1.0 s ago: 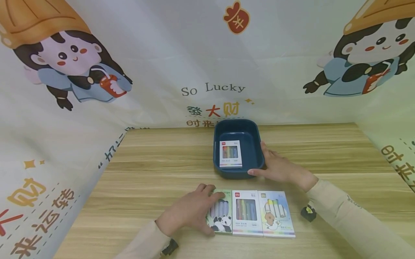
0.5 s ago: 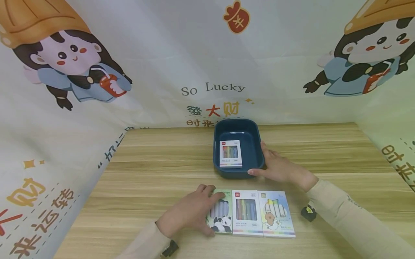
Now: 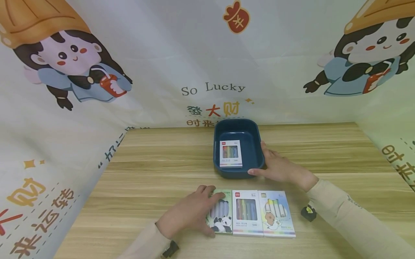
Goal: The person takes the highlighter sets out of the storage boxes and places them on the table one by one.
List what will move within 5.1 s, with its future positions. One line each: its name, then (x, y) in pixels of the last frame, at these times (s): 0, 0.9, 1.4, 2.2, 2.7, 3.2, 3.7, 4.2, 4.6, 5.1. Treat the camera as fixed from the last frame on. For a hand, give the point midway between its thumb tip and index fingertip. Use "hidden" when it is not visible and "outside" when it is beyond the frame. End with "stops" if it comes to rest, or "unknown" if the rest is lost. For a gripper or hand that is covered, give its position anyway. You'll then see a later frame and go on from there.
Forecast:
left hand: (214, 209) (216, 202) (217, 200) (217, 191) (218, 185) (220, 177) (220, 174) (220, 169) (222, 163) (222, 157)

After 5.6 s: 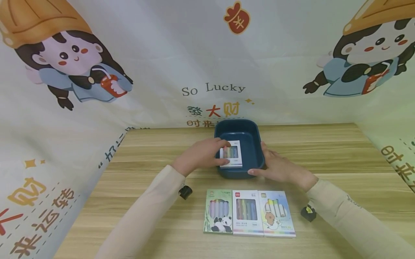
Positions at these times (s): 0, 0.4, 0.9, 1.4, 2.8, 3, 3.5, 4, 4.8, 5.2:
left hand: (223, 153) (225, 151) (229, 148) (233, 148) (235, 150) (235, 151) (234, 152) stops

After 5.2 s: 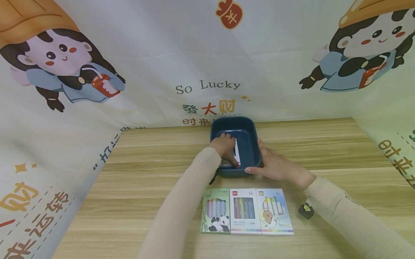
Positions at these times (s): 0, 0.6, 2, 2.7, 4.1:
white box of highlighters with a red logo: (228, 151) (230, 144) (223, 140) (222, 142) (209, 149)
left hand: (229, 153) (232, 145) (228, 139) (226, 140) (215, 147)

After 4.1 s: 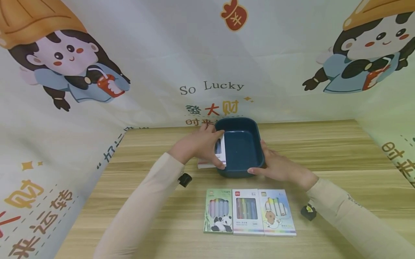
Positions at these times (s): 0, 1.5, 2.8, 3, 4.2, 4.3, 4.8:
white box of highlighters with a red logo: (212, 150) (201, 157) (196, 167) (195, 168) (190, 179) (190, 180) (188, 186)
left hand: (218, 147) (208, 154) (204, 163) (203, 165) (199, 174) (199, 175) (197, 181)

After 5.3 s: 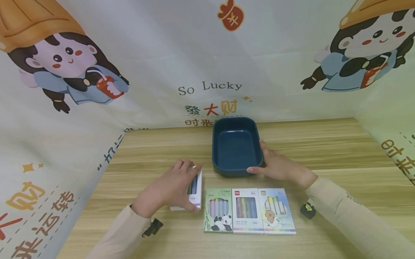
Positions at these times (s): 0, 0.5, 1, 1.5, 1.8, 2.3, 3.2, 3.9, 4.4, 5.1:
white box of highlighters with a red logo: (187, 188) (187, 194) (186, 197) (186, 201) (188, 204) (188, 207) stops
left hand: (196, 182) (196, 188) (195, 192) (195, 195) (197, 197) (198, 202) (199, 202) stops

